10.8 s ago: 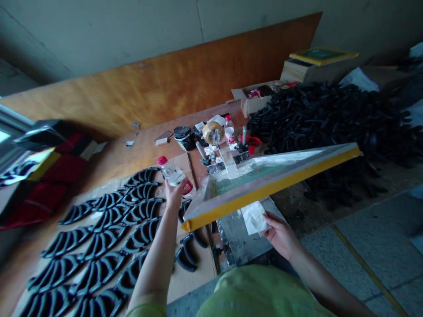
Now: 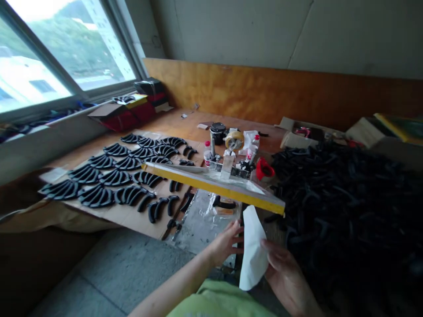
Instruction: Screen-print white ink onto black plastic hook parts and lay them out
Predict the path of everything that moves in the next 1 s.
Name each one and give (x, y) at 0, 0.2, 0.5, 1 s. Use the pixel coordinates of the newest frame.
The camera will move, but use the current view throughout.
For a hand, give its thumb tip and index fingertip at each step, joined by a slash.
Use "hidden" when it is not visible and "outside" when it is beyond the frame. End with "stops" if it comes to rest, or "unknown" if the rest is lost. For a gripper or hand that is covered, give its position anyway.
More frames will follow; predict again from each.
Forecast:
white paper sheet: (253, 249) (232, 242) (208, 230) (214, 233)
right hand: (270, 253)/(264, 241) (245, 252)/(247, 240) (220, 250)/(227, 240) (212, 242)/(229, 224)

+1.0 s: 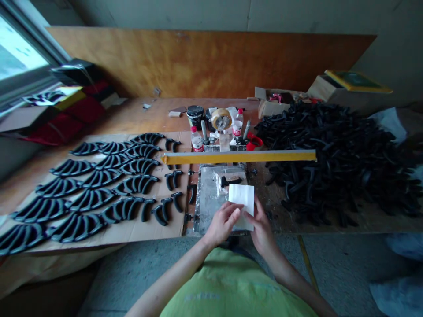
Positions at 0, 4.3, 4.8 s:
left hand: (241, 210)/(246, 208) (177, 155)/(192, 154) (176, 157)/(190, 149)
right hand: (245, 212)/(249, 194) (270, 180)/(271, 179) (230, 187)/(226, 183)

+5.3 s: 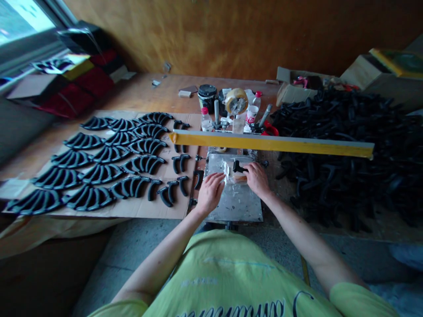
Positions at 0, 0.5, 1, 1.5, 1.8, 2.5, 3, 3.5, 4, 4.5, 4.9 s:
yellow-edged screen printing frame: (264, 144) (264, 144) (264, 144) (264, 144) (264, 144) (264, 144) (266, 145) (242, 188) (236, 188) stops
small ink-covered squeegee: hidden hidden hidden hidden hidden hidden hidden (244, 150) (238, 150) (238, 156) (232, 156)
left hand: (224, 184)/(226, 176) (231, 190)/(233, 179) (231, 185)/(233, 178) (231, 182)/(234, 173) (232, 193)/(234, 181) (227, 194)/(231, 186) (186, 141)/(195, 135) (199, 177)/(206, 179) (207, 190)/(205, 181) stops
right hand: (244, 172)/(241, 169) (244, 174)/(241, 172) (242, 174)/(240, 172) (243, 173)/(240, 170) (242, 173)/(240, 171) (240, 176)/(238, 174) (231, 179)/(232, 166) (276, 153)/(273, 149) (237, 154)/(237, 151) (241, 159)/(240, 158) (237, 159)/(235, 159)

